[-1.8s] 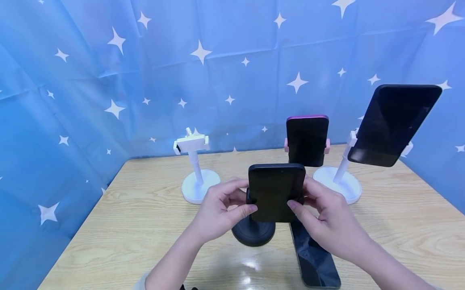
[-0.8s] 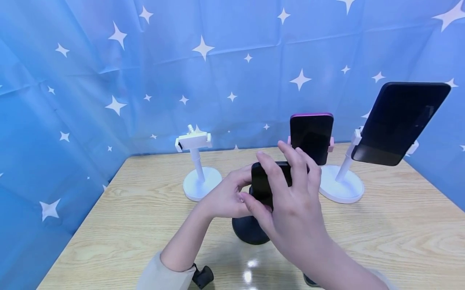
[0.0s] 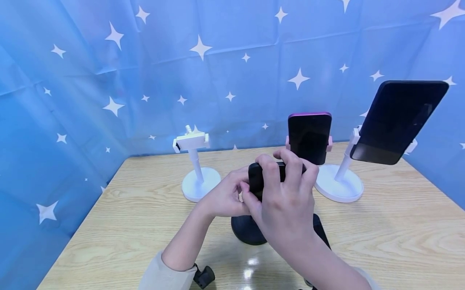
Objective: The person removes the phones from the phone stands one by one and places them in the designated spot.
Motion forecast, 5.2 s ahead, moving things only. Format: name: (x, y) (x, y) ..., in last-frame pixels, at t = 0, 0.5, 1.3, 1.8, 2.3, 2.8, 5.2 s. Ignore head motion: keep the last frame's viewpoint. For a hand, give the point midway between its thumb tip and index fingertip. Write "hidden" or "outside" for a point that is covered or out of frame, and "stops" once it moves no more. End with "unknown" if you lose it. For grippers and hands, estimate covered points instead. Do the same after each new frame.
black smartphone: (273, 182) (272, 181) (271, 181) (272, 181) (273, 181) (270, 184) (343, 230)
black phone stand: (250, 219) (249, 218) (249, 218) (249, 218) (250, 218) (249, 218) (259, 211)
left hand: (271, 193) (270, 196) (269, 198) (270, 199) (271, 199) (270, 204) (281, 188)
right hand: (258, 172) (261, 171) (260, 170) (260, 172) (259, 172) (258, 175) (329, 197)

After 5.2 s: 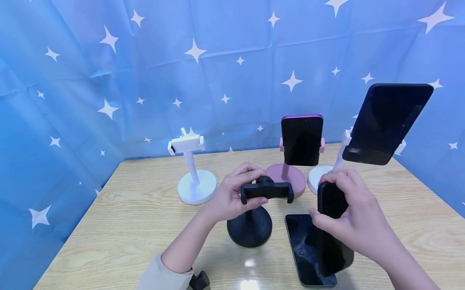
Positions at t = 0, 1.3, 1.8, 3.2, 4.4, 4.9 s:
black smartphone: (335, 230) (351, 249) (350, 249) (344, 248) stops
black phone stand: (254, 212) (237, 170) stops
left hand: (275, 189) (257, 144) (256, 145) (252, 145) (250, 144) (249, 142)
right hand: (322, 197) (330, 219) (329, 219) (322, 220) (324, 220) (327, 221)

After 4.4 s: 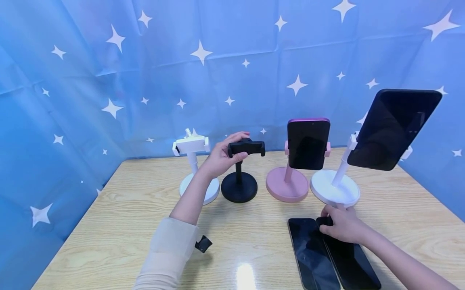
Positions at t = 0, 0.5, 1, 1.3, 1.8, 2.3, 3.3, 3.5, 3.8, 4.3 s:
pink-edged smartphone: (308, 144) (308, 144) (308, 144) (308, 144) (308, 144) (309, 146) (309, 152) (309, 154) (311, 155) (308, 165)
pink phone stand: (288, 176) (288, 176) (288, 176) (288, 176) (288, 176) (294, 178) (294, 180) (292, 181) (292, 185) (278, 201)
left hand: (255, 146) (253, 145) (247, 168) (264, 171) (293, 149) (298, 151) (296, 154) (296, 155) (296, 155) (288, 166)
right hand: (328, 224) (330, 226) (334, 216) (333, 192) (330, 156) (332, 157) (331, 162) (331, 164) (336, 166) (326, 173)

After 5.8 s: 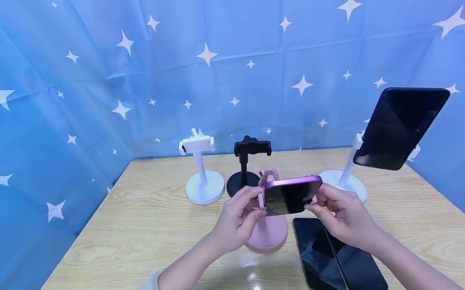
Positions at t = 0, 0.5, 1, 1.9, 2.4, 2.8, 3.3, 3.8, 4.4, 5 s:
pink-edged smartphone: (291, 196) (291, 196) (291, 195) (282, 193) (280, 193) (278, 193) (276, 192) (277, 194) (288, 205) (290, 212)
pink phone stand: (266, 217) (264, 215) (263, 216) (259, 220) (258, 220) (257, 220) (257, 220) (258, 218) (260, 216) (261, 214)
left hand: (272, 202) (269, 198) (290, 194) (283, 197) (283, 199) (282, 202) (279, 204) (284, 204) stops
right hand: (312, 203) (309, 195) (285, 207) (268, 183) (271, 182) (270, 183) (269, 182) (268, 187) (277, 202) (281, 209)

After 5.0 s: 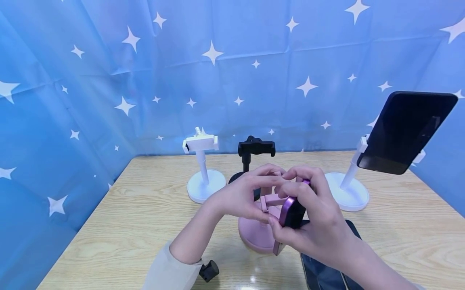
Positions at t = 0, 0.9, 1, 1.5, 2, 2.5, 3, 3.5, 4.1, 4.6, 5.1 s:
pink-edged smartphone: (294, 213) (316, 219) (324, 222) (354, 227) (366, 238) (392, 258) (398, 263) (396, 262) (397, 260) (394, 258) (392, 257)
pink phone stand: (264, 214) (269, 214) (268, 214) (268, 213) (271, 210) (282, 197) (293, 186) (290, 178) (289, 174) stops
left hand: (290, 208) (294, 196) (294, 197) (294, 194) (301, 187) (317, 172) (331, 160) (325, 155) (322, 150) stops
right hand: (284, 210) (309, 212) (317, 209) (337, 197) (343, 207) (363, 220) (368, 230) (366, 230) (368, 229) (366, 229) (362, 228)

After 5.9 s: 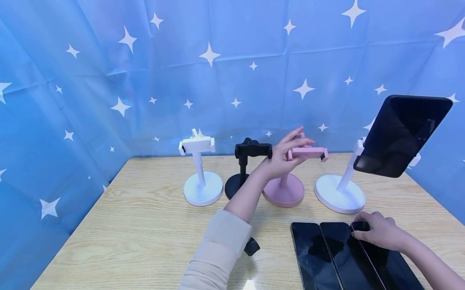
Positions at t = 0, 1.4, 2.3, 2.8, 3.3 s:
left hand: (316, 151) (311, 150) (359, 164) (371, 146) (367, 153)
right hand: (360, 227) (365, 227) (405, 173) (402, 155) (403, 161)

